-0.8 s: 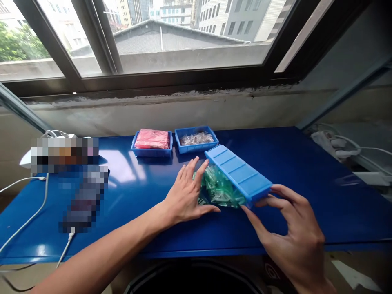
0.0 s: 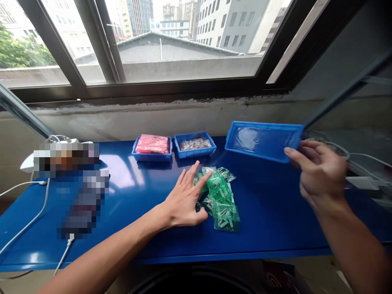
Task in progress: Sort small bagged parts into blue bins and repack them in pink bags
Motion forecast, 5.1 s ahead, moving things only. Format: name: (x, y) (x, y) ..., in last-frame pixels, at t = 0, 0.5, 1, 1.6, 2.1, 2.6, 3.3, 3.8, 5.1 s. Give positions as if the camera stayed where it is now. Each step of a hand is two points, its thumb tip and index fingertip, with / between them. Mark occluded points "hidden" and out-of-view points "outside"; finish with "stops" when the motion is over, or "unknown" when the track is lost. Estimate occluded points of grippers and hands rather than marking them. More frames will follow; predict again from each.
blue plastic bin: (263, 141) (232, 141) (237, 136) stops
blue plastic bin: (195, 145) (195, 145) (195, 147) (199, 159) (200, 152) (198, 139) (195, 146) stops
pile of clear parts bags: (195, 144) (195, 144) (195, 144) (199, 162) (190, 174) (202, 180) stops
left hand: (206, 213)/(213, 172) (226, 231)/(216, 174) (220, 219)/(214, 174) (218, 216)/(221, 178) (218, 216)/(217, 179) (221, 217)/(210, 174) unknown
right hand: (280, 150)/(291, 147) (245, 137)/(247, 137) (195, 136)/(192, 138) (201, 152)/(205, 150) (206, 161)/(209, 162) (197, 129)/(201, 128) (190, 135)/(191, 136) (161, 139)/(159, 141) (164, 152)/(161, 147)

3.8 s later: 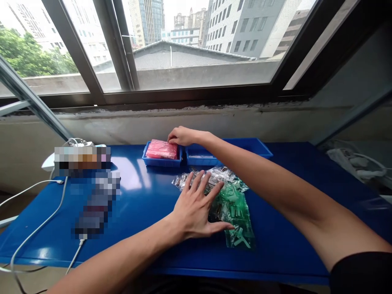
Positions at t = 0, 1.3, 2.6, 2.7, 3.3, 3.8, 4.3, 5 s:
clear bag of metal parts: hidden hidden hidden hidden (218, 171) (216, 173) (211, 178) (210, 178)
left hand: (235, 232)/(224, 182) (238, 232)/(231, 186) (203, 187)/(192, 168) (203, 187)/(193, 169) (203, 186)/(195, 169) (202, 185)/(196, 172) (207, 168)/(206, 174) (209, 178)/(202, 183)
right hand: (171, 143)/(169, 146) (175, 158)/(172, 154) (197, 140)/(199, 146) (214, 149)/(221, 159) (223, 166)/(227, 172) (224, 165)/(227, 166) (215, 168)/(217, 172) (214, 176)/(216, 185)

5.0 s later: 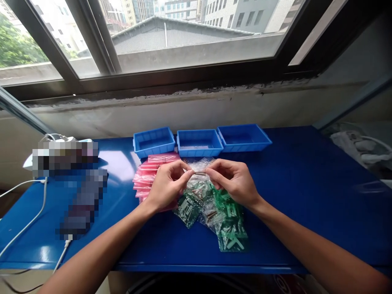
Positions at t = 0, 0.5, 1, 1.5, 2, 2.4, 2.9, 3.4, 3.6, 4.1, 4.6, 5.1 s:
clear bag of metal parts: (199, 173) (199, 173) (199, 172) (200, 174) (199, 173) (201, 168) (204, 144) stops
small green parts bag: hidden hidden hidden hidden hidden hidden hidden (222, 182) (218, 172) (203, 172) stops
left hand: (199, 173)/(192, 178) (198, 173)/(194, 177) (192, 173)/(197, 171) (199, 175)/(193, 183) (192, 174)/(194, 175) (193, 167)/(192, 174) (193, 168)/(194, 173) (195, 172)/(196, 179) (198, 174)/(197, 176) (197, 174)/(195, 177) stops
right hand: (204, 171)/(207, 179) (204, 171)/(202, 172) (207, 176)/(203, 169) (204, 174)/(207, 183) (207, 174)/(199, 169) (205, 166)/(204, 171) (222, 151)/(218, 156) (224, 186)/(234, 184) (222, 173)/(230, 173) (208, 172)/(208, 171) (206, 177)/(209, 178) (208, 174)/(205, 173)

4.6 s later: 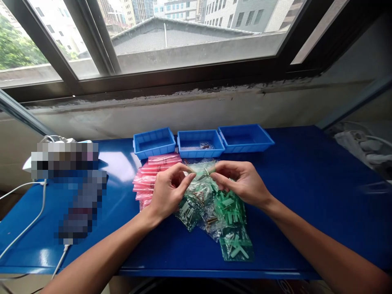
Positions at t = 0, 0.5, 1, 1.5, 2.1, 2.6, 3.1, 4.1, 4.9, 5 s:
small green parts bag: (202, 174) (201, 174) (203, 174) (203, 175) (201, 175) (201, 177) (244, 141) stops
small green parts bag: hidden hidden hidden hidden hidden hidden (235, 177) (237, 162) (202, 172) (202, 172)
left hand: (197, 174)/(193, 179) (196, 176)/(195, 178) (186, 176)/(197, 170) (197, 175)/(192, 182) (192, 175)/(194, 174) (193, 172)/(189, 182) (193, 172)/(194, 182) (194, 175)/(196, 185) (195, 172)/(191, 175) (195, 171)/(191, 175)
right hand: (208, 178)/(211, 180) (209, 176)/(206, 174) (217, 174)/(206, 169) (208, 177)/(213, 184) (210, 173)/(206, 172) (208, 181)/(213, 187) (238, 139)/(233, 139) (231, 155)/(242, 161) (211, 173)/(217, 173) (210, 174)/(215, 169)

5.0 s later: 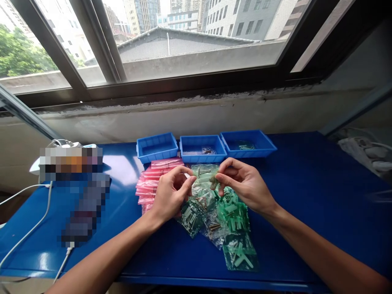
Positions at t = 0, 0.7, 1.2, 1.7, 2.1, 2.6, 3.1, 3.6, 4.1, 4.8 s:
small green parts bag: (205, 177) (205, 177) (206, 177) (208, 179) (207, 180) (206, 176) (208, 182) (210, 170) (245, 146) (245, 146)
left hand: (198, 176)/(193, 180) (200, 178)/(196, 181) (199, 180)/(195, 183) (194, 180)/(199, 178) (198, 181)/(196, 183) (201, 177)/(192, 182) (195, 181)/(197, 182) (195, 175)/(193, 185) (198, 178)/(198, 189) (199, 180)/(198, 191)
right hand: (213, 179)/(218, 174) (209, 181)/(212, 185) (211, 182)/(206, 177) (219, 182)/(208, 175) (213, 183)/(210, 184) (214, 176)/(218, 189) (217, 180)/(209, 172) (216, 176)/(222, 187) (244, 145)/(237, 145) (222, 189)/(217, 180)

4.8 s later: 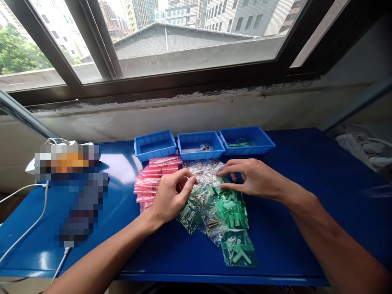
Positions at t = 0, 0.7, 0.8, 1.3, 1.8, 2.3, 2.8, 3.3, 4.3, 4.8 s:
small green parts bag: (220, 185) (208, 177) (206, 178) (200, 179) (201, 178) (202, 179) (204, 175) (203, 177) (208, 171) (239, 142)
left hand: (197, 177)/(196, 188) (199, 176)/(197, 177) (200, 176)/(195, 180) (193, 175)/(194, 178) (196, 175)/(192, 181) (196, 176)/(194, 179) (192, 176)/(197, 168) (198, 176)/(193, 186) (195, 173)/(196, 178) (196, 176)/(199, 184)
right hand: (220, 186)/(216, 178) (216, 171)/(210, 167) (213, 172)/(208, 168) (207, 177)/(206, 183) (208, 178)/(207, 185) (209, 177)/(201, 174) (215, 179)/(206, 169) (209, 178)/(212, 189) (214, 173)/(218, 184) (224, 158)/(223, 166)

